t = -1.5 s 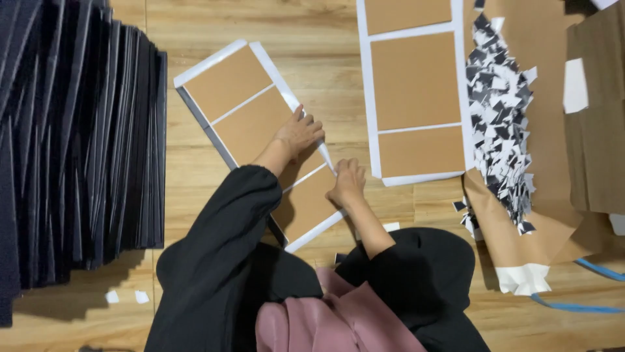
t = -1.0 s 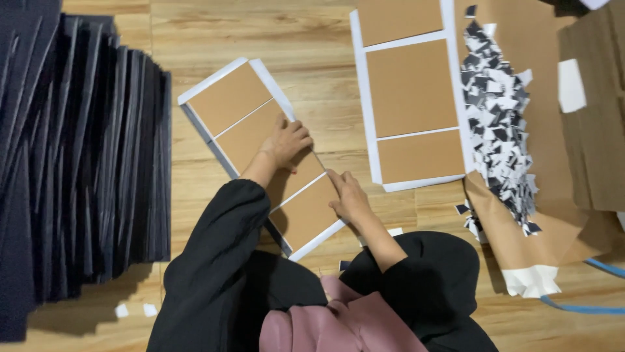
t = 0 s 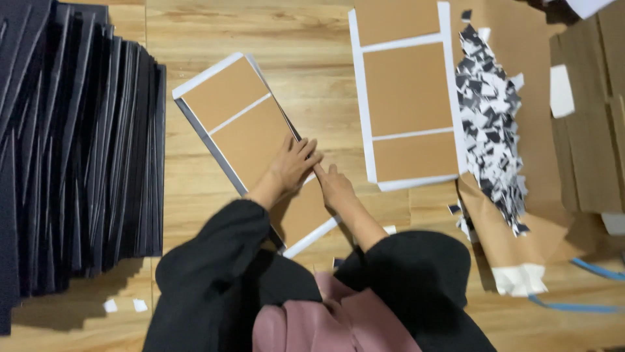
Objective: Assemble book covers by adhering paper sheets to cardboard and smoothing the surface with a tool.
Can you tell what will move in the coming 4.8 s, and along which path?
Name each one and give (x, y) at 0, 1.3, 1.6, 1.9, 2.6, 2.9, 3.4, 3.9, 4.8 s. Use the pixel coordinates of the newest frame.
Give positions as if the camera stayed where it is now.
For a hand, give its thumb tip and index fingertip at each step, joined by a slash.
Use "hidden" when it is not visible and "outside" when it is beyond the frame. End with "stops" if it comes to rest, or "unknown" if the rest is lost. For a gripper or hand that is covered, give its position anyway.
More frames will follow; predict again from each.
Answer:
small flat white smoothing tool: (388, 230) (309, 190) (312, 173) (307, 198) (280, 129) (279, 153) (275, 133) (258, 93) (246, 60)
left hand: (315, 171)/(321, 155) (295, 182)/(304, 165) (293, 182)/(305, 163) (298, 181)/(306, 160) (278, 153)/(283, 128) (272, 146)/(281, 126) (269, 127)/(278, 101) (255, 116)/(259, 98) (254, 114)/(258, 102)
right hand: (332, 193)/(316, 161) (331, 200)/(320, 188) (329, 184)/(327, 177) (331, 208)/(320, 199) (300, 145)/(293, 135) (300, 168)/(292, 162) (297, 145)/(292, 142) (275, 110)/(272, 105) (258, 72)/(256, 60)

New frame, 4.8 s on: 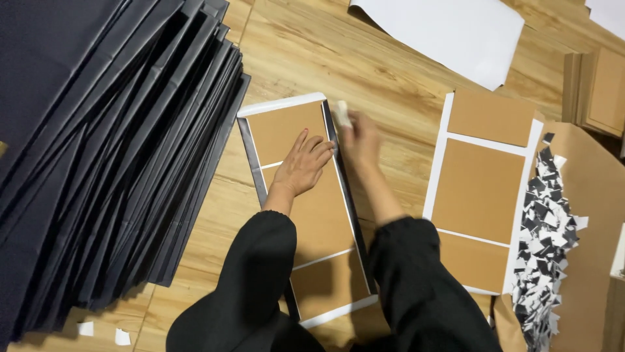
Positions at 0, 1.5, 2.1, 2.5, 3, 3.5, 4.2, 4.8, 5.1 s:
book cover with navy paper and three cardboard panels: (307, 207) (307, 204) (307, 198) (355, 208) (353, 223) (312, 234) (306, 243) stops
small flat white smoothing tool: (343, 115) (454, 301) (456, 329) stops
left hand: (321, 166)/(329, 155) (289, 235)/(271, 227) (282, 236)/(265, 230) (320, 235)/(306, 212) (298, 221)/(317, 178) (282, 183)/(302, 173) (381, 277)/(406, 229) (381, 278)/(402, 246) (399, 283)/(402, 248)
right hand: (343, 126)/(347, 114) (461, 306)/(470, 304) (400, 293)/(410, 278) (381, 272)/(382, 265) (393, 264)/(364, 248) (394, 283)/(415, 278) (385, 288)/(414, 256) (381, 298)/(397, 267) (397, 313)/(400, 295)

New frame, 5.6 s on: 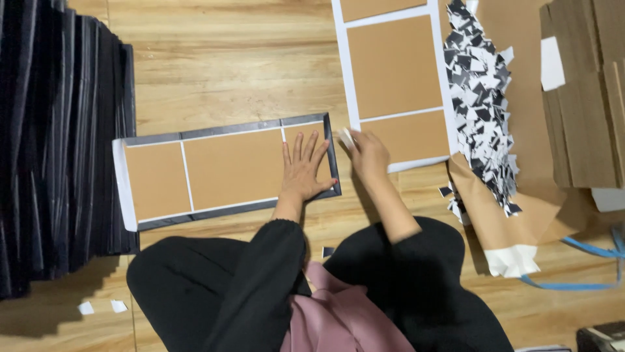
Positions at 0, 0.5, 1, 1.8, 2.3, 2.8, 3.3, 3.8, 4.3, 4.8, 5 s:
book cover with navy paper and three cardboard panels: (236, 169) (236, 169) (236, 171) (238, 171) (239, 174) (237, 171) (232, 171) (296, 169) (253, 184) (241, 177) (240, 179)
small flat white smoothing tool: (348, 139) (329, 136) (335, 210) (323, 125) (324, 125) (362, 186) (447, 203) stops
left hand: (336, 181)/(328, 142) (335, 183)/(319, 139) (321, 190)/(315, 139) (319, 202)/(300, 154) (318, 207)/(300, 156) (326, 189)/(343, 163) (336, 170)/(337, 172) (252, 143)/(259, 128) (144, 150)/(138, 144) (315, 194)/(315, 155) (312, 198)/(314, 156)
right hand: (349, 146)/(349, 134) (335, 147)/(334, 142) (339, 216)/(337, 206) (325, 131)/(328, 127) (326, 128)/(331, 125) (363, 197)/(370, 184) (415, 186)/(434, 169) (443, 180)/(424, 164) (366, 176)/(361, 180) (333, 182)/(347, 157) (333, 184)/(343, 155)

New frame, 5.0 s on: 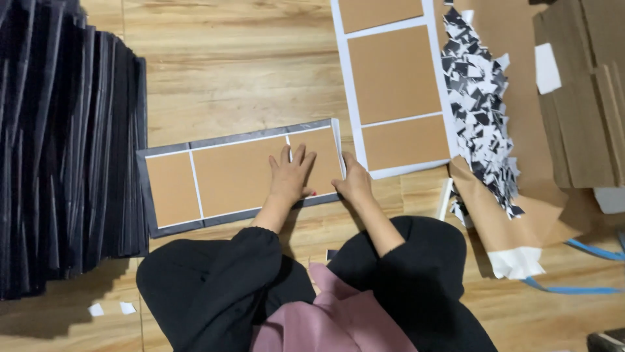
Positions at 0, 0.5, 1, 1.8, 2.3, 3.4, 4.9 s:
book cover with navy paper and three cardboard panels: (242, 177) (245, 177) (246, 175) (239, 171) (238, 174) (241, 178) (248, 193)
small flat white smoothing tool: (444, 199) (444, 199) (446, 203) (325, 119) (334, 192) (350, 217) hidden
left hand: (312, 195)/(314, 155) (325, 171)/(348, 150) (334, 187)/(339, 154) (328, 182)/(330, 152) (328, 186)/(327, 154) (289, 182)/(265, 147) (351, 179)/(338, 163)
right hand: (333, 182)/(342, 153) (334, 185)/(335, 165) (448, 191)/(444, 187) (328, 143)/(326, 114) (344, 206)/(334, 190) (359, 226)/(353, 213) (333, 219)/(339, 216)

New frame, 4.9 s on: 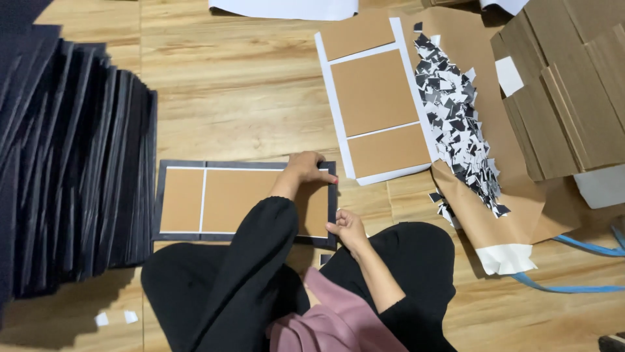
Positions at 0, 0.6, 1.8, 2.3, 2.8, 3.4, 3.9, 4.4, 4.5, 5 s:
book cover with navy paper and three cardboard panels: (244, 201) (247, 187) (242, 188) (241, 188) (238, 190) (234, 209) (220, 216) outside outside outside
small flat white smoothing tool: hidden hidden (351, 209) (324, 143) (335, 248) (342, 243) stops
left hand: (337, 182)/(326, 169) (330, 166)/(322, 160) (329, 211)/(328, 181) (327, 214)/(313, 179) (322, 235)/(302, 179) (154, 197)/(204, 196) (165, 184)/(142, 143) outside outside outside
right hand: (326, 225)/(332, 222) (330, 201)/(330, 202) (351, 222)/(352, 219) (329, 152)/(327, 136) (335, 245)/(338, 241) (320, 233)/(336, 222) (304, 334)/(307, 334) outside outside (366, 175)/(363, 173)

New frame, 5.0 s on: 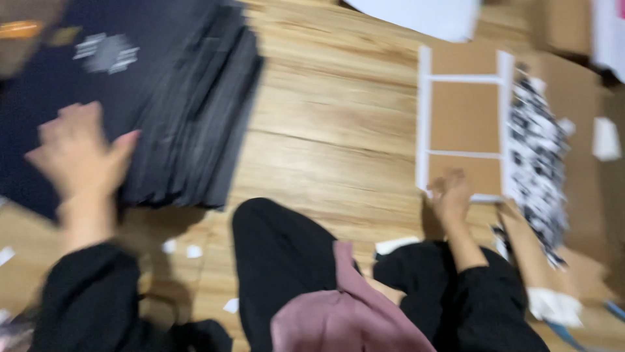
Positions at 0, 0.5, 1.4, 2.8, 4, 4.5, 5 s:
book cover with navy paper and three cardboard panels: (98, 68) (234, 8) (234, 8) hidden hidden hidden hidden
white-bordered cover sheet with three cardboard panels: (465, 117) (466, 111) (349, 164) (334, 146) (331, 141) (329, 133) (326, 134)
small flat white smoothing tool: (396, 244) (396, 244) (396, 244) (396, 244) (396, 244) (390, 248) (380, 148)
left hand: (133, 139)/(92, 107) (129, 177)/(92, 175) (316, 170)/(301, 164) (334, 129)/(359, 105) (377, 175)/(378, 141) (374, 162)/(376, 140) (361, 155)/(369, 142)
right hand: (437, 187)/(435, 185) (484, 176)/(514, 178) (394, 191)/(408, 172) (386, 179)/(381, 141) (388, 191)/(387, 174) (399, 242)/(388, 231) (383, 155)/(383, 150)

